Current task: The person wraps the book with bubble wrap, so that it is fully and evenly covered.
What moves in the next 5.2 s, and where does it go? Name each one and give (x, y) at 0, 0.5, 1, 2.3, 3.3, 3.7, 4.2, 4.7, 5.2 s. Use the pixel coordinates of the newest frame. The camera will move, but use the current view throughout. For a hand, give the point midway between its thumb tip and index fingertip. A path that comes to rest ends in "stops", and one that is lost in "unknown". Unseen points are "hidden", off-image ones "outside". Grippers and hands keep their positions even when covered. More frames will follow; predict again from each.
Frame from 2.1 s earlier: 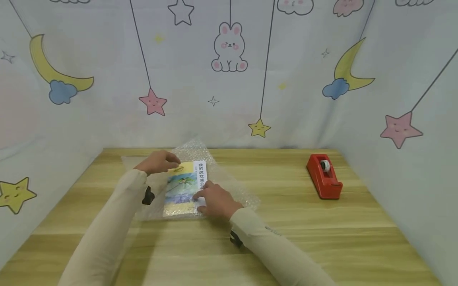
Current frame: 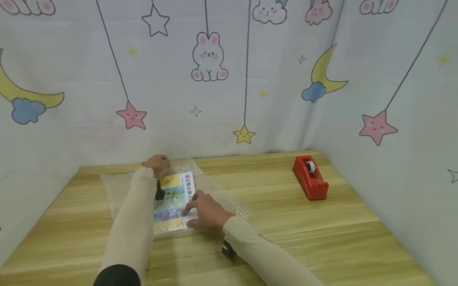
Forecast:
left hand: (166, 161) (164, 157) (164, 159) (167, 183) (168, 193) (163, 190) (146, 175) (110, 164) (99, 178)

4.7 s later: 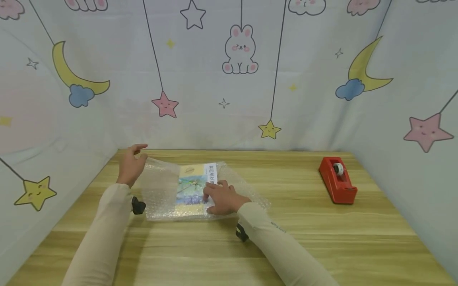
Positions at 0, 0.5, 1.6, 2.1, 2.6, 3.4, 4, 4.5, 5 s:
clear bubble wrap sheet: (195, 189) (194, 188) (195, 189) (197, 188) (202, 188) (206, 188) stops
left hand: (145, 149) (134, 161) (150, 166) (154, 158) (167, 155) (195, 167) (191, 173) (187, 179) (187, 183)

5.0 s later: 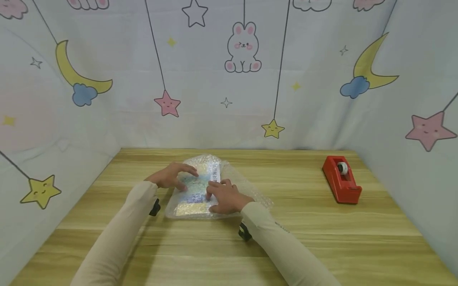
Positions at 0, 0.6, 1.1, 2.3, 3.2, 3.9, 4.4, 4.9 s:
right hand: (205, 205) (205, 204) (205, 199) (238, 196) (263, 197) (258, 200) (252, 193) (246, 189)

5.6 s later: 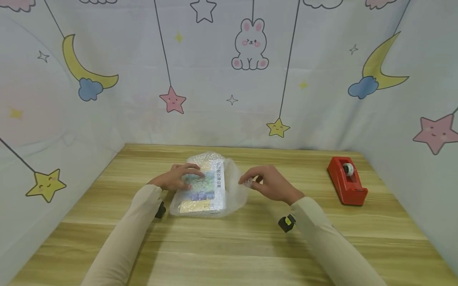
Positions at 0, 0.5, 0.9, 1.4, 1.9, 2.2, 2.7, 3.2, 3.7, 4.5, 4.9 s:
right hand: (239, 182) (227, 178) (212, 179) (196, 184) (191, 193) (190, 194) (189, 197) (188, 207) (186, 204) (236, 186) (257, 181)

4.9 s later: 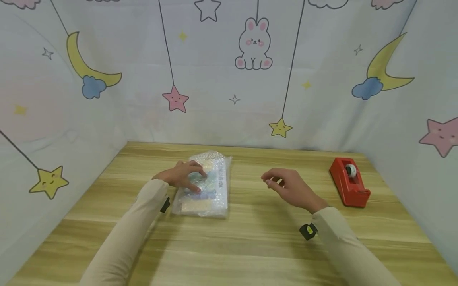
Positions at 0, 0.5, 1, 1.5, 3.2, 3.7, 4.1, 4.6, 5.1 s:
strip of clear tape: hidden hidden hidden hidden (360, 175) (357, 166) (359, 156) (368, 163) (367, 196)
right hand: (259, 181) (279, 176) (303, 171) (326, 174) (358, 175) (355, 162) (359, 144) (370, 162) (369, 207)

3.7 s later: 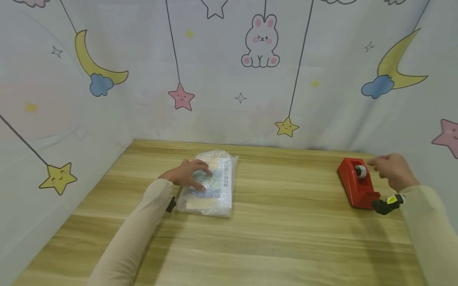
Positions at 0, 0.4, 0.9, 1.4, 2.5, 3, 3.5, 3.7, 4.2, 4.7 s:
strip of clear tape: (366, 165) (368, 155) (378, 162) (376, 196) (376, 204) (384, 200) (393, 195) (383, 193) (337, 180) (289, 169)
right hand: (363, 161) (368, 143) (380, 162) (378, 207) (375, 210) unknown

